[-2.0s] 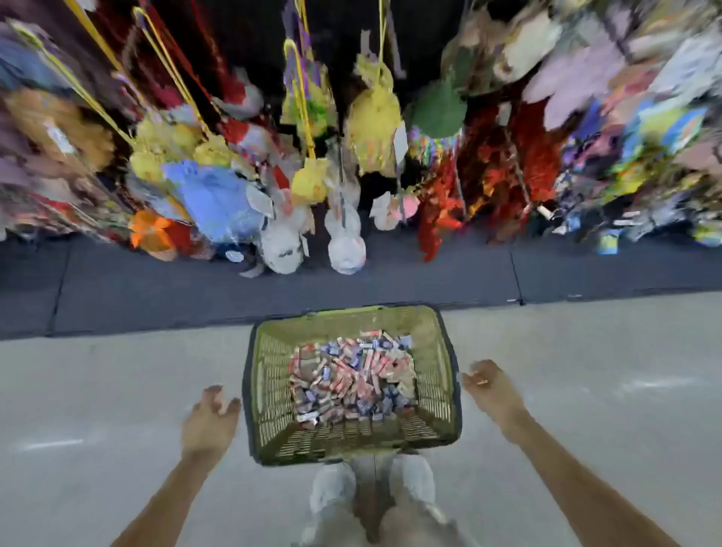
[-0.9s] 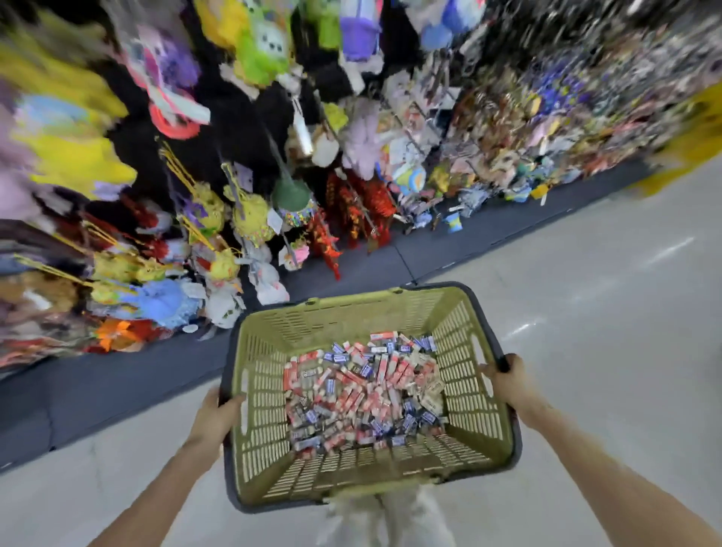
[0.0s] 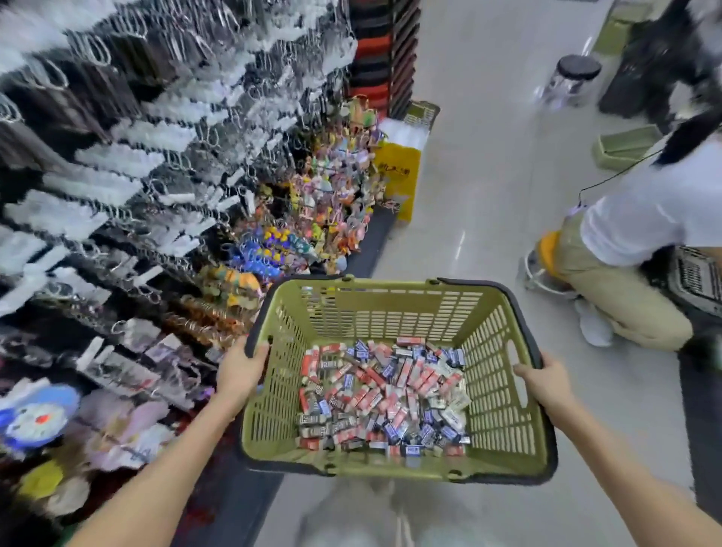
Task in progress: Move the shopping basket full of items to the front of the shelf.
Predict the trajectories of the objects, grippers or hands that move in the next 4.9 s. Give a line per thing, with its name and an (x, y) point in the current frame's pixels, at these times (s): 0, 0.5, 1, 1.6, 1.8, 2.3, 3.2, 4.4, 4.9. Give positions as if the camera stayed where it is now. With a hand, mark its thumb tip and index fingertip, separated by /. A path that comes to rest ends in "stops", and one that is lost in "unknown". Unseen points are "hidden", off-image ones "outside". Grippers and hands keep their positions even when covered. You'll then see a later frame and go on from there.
olive green shopping basket: (395, 381) (419, 221) (457, 133) (502, 58) (516, 38) (564, 12) outside outside (683, 6)
left hand: (265, 341)/(261, 347) (334, 173)/(330, 179) (397, 88)/(391, 95) (446, 32)/(438, 40) (465, 14)/(460, 22) outside outside outside outside
right hand: (513, 368)/(520, 371) (516, 231)/(517, 228) (535, 147)/(538, 153) (567, 53)/(568, 55) (578, 40)/(580, 35) (621, 12)/(622, 12) outside outside (695, 18)/(696, 17)

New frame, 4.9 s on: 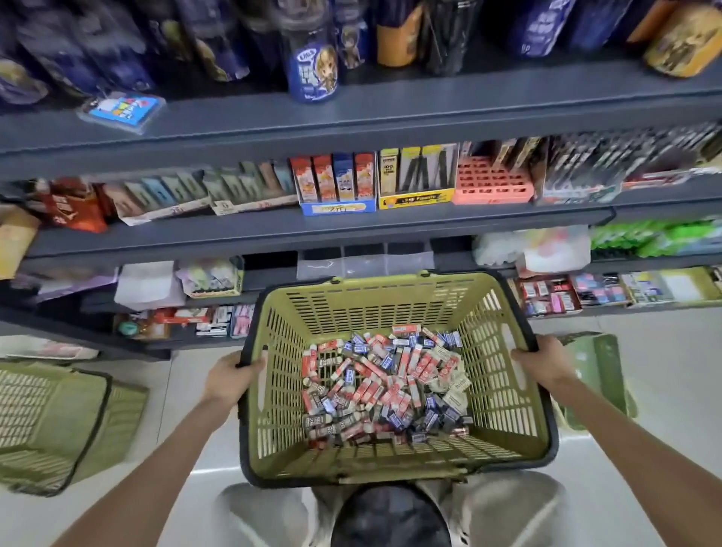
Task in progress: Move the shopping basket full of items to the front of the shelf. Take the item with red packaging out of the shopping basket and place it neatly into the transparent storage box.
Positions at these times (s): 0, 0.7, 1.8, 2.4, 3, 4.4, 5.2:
bunch of red-sleeved erasers: hidden hidden (348, 354) (382, 361) (351, 357) (356, 370) (322, 338)
left hand: (265, 357)/(262, 360) (289, 371)/(288, 368) (356, 353)/(357, 345) (386, 357)/(386, 355) (363, 352)/(365, 348) (373, 358)/(372, 359) (329, 336)/(334, 329)
right hand: (513, 355)/(513, 355) (471, 366)/(473, 363) (416, 368)/(396, 349) (385, 366)/(380, 355) (386, 354)/(397, 362) (368, 356)/(372, 363) (368, 384)/(357, 368)

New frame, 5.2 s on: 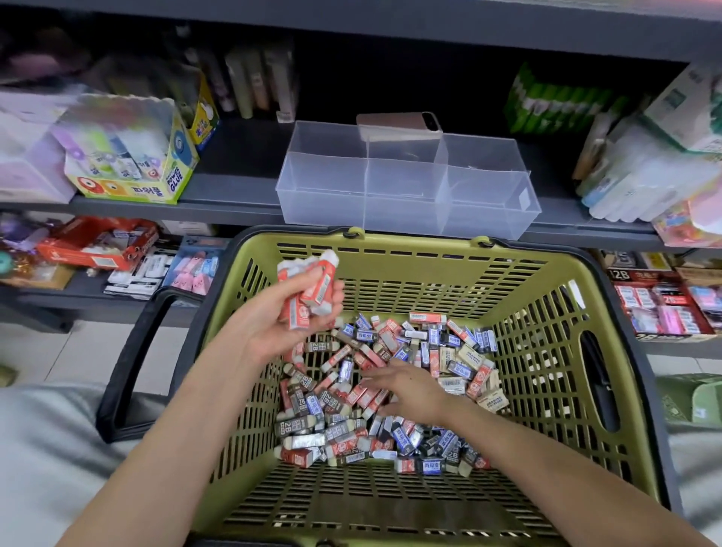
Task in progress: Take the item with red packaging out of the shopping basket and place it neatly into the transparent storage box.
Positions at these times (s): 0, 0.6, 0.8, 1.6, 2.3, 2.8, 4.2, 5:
transparent divided storage box: (406, 180) (406, 180) (406, 180) (406, 180) (419, 193) stops
bunch of red-sleeved erasers: (308, 288) (309, 285) (312, 287) (317, 258) (254, 171) (259, 169) (253, 171) (252, 173)
red-sleeved eraser: hidden hidden hidden (355, 239) (417, 204) (339, 159) (300, 174) (300, 174)
red-sleeved eraser: hidden hidden hidden hidden hidden hidden (324, 157) (317, 180)
left hand: (324, 280)/(335, 278) (325, 272)/(334, 271) (329, 275)/(338, 276) (345, 249)/(354, 245) (283, 161)/(267, 142) (276, 148)/(269, 144) (272, 145)/(273, 147) (264, 149)/(269, 148)
right hand: (375, 407)/(357, 378) (380, 406)/(363, 379) (381, 411)/(377, 391) (342, 247)/(335, 256) (406, 201)/(420, 217) (329, 157)/(340, 159) (330, 173)/(324, 156) (327, 177)/(337, 185)

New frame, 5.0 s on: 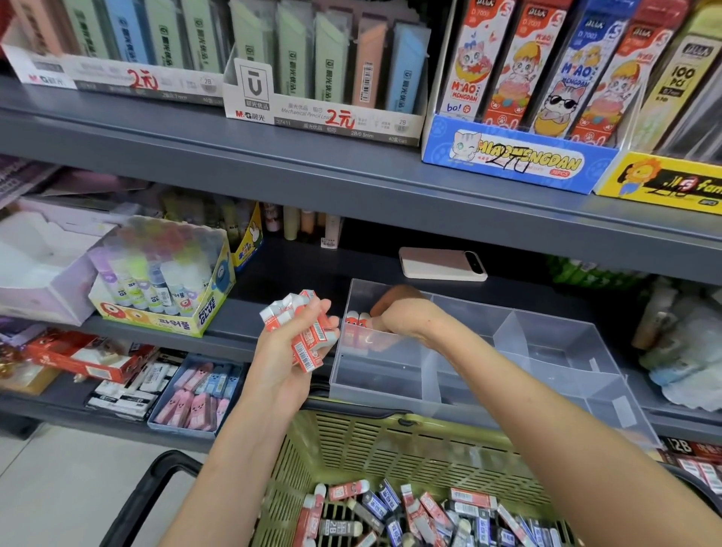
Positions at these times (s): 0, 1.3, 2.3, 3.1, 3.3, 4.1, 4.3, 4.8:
bunch of red-sleeved erasers: (300, 325) (350, 302) (324, 310) (302, 312) (304, 313) (321, 319) (333, 319) (383, 316)
red-sleeved eraser: hidden hidden (405, 292) (390, 334) (382, 334) (384, 333) (384, 333) hidden
red-sleeved eraser: hidden hidden hidden hidden hidden (404, 281) (471, 328) (445, 342)
left hand: (319, 305)/(321, 295) (391, 294)/(368, 278) (352, 289)/(349, 289) (330, 288)/(320, 282) (331, 290)/(323, 282) (339, 288)/(356, 287) (362, 291)/(357, 322) (400, 295)/(401, 290)
right hand: (371, 319)/(380, 325) (435, 327)/(443, 332) (402, 297)/(409, 315) (397, 317)/(392, 323) (398, 325)/(389, 324) (405, 299)/(408, 301) (456, 326)/(486, 344) (452, 336)/(464, 348)

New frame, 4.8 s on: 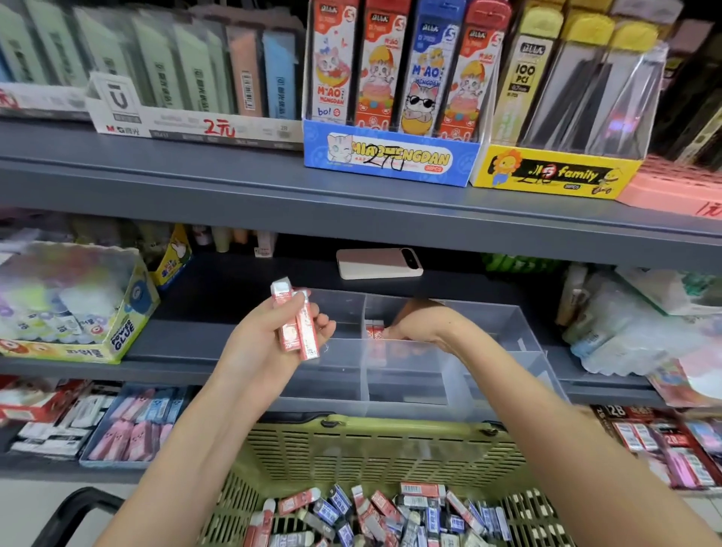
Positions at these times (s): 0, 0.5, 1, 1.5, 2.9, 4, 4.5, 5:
bunch of red-sleeved erasers: (296, 321) (316, 320) (316, 321) (324, 324) hidden hidden hidden hidden
red-sleeved eraser: hidden (349, 316) (404, 328) (402, 340) stops
red-sleeved eraser: hidden hidden hidden hidden (366, 329) (436, 338) (433, 341) (433, 344)
left hand: (309, 298)/(315, 293) (330, 296)/(349, 296) (317, 297)/(338, 306) (328, 304)/(349, 309) (376, 319)/(373, 302) (381, 345)/(377, 324) (378, 346)/(377, 325) (314, 375)/(319, 371)
right hand: (385, 333)/(398, 343) (337, 332)/(348, 339) (404, 329)/(417, 333) (391, 313)/(407, 332) (413, 310)/(412, 318) (429, 310)/(429, 308) (427, 324)/(426, 322) (398, 404)/(398, 409)

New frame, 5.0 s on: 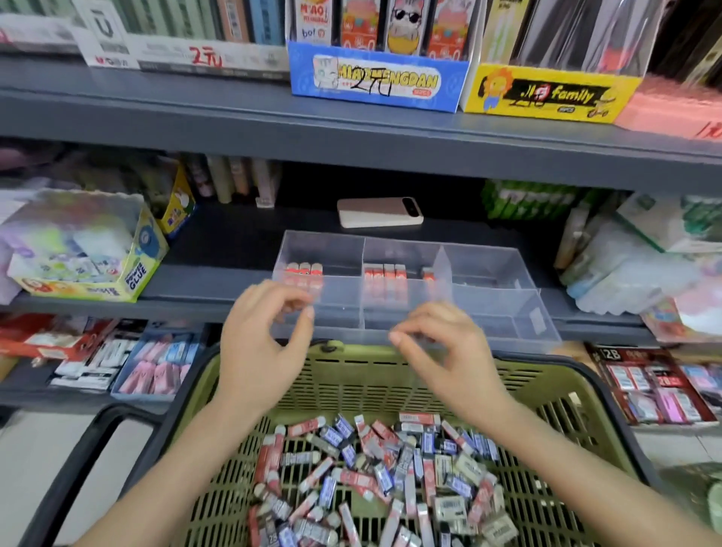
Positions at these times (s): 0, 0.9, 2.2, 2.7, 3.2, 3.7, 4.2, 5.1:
second bunch of red-sleeved erasers: hidden hidden (276, 454) (275, 450) (304, 471) (270, 446) (268, 445) (294, 432)
left hand: (310, 304)/(314, 302) (300, 436)/(306, 414) (316, 441)/(306, 445) (314, 440)/(303, 442) (345, 449)/(345, 452) (310, 437)/(299, 439) (307, 434)/(298, 438) (327, 437)/(327, 424)
right hand: (388, 330)/(390, 337) (372, 470)/(381, 463) (371, 422)/(376, 441) (335, 441)/(361, 459) (305, 484)/(313, 454) (328, 517)/(361, 495) (336, 502)/(353, 502) (319, 472)/(334, 458)

